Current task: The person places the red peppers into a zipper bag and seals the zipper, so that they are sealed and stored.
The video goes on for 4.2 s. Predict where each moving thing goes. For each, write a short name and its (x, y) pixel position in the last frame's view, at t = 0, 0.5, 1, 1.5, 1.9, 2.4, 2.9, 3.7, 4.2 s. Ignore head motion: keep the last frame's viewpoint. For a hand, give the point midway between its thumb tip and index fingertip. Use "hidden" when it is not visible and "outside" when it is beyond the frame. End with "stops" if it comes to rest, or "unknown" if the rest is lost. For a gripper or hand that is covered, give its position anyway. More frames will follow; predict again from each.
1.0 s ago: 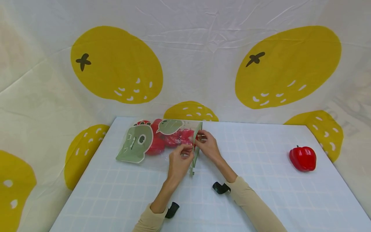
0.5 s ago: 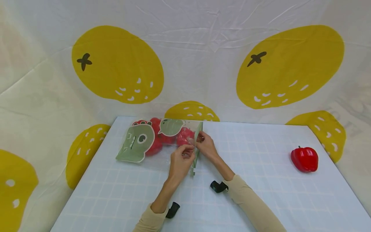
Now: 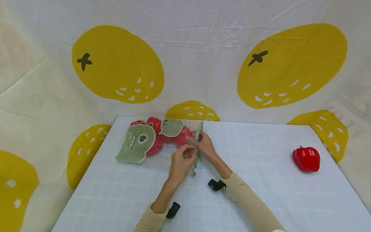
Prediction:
right hand: (189, 136) (194, 137) (202, 139) (213, 139) (221, 139) (234, 138) (249, 138) (277, 141) (299, 143)

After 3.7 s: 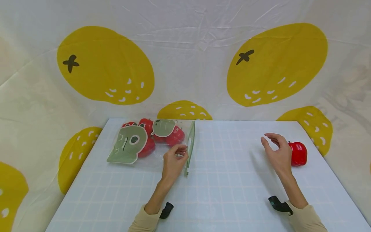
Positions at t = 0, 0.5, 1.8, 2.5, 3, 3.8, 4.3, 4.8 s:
red bell pepper: (296, 153) (296, 153) (294, 153) (287, 151) (276, 147) (255, 140) (244, 137) (232, 135)
right hand: (266, 137) (287, 138) (298, 147) (295, 146) (284, 142) (264, 136) (252, 133) (240, 131)

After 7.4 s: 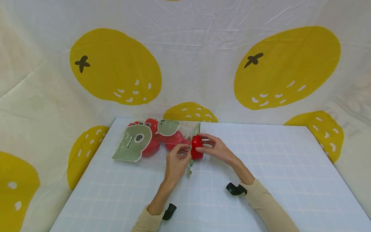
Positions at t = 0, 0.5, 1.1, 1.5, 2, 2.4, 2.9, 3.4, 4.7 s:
red bell pepper: (194, 147) (196, 138) (189, 138) (183, 138) stops
left hand: (190, 150) (190, 150) (190, 150) (190, 150) (190, 151) (191, 152) (192, 156) (190, 165) (191, 183)
right hand: (198, 142) (198, 133) (192, 136) (190, 137) (190, 137) (194, 140) (199, 145) (204, 151) (192, 174)

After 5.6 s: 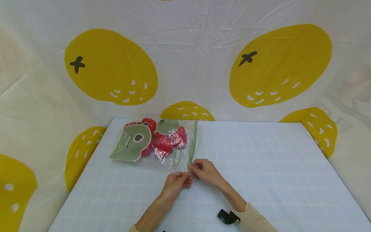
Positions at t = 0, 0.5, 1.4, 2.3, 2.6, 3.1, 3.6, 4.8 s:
right hand: (189, 171) (190, 164) (191, 150) (191, 140) (191, 137) (191, 130) (192, 124) (195, 124)

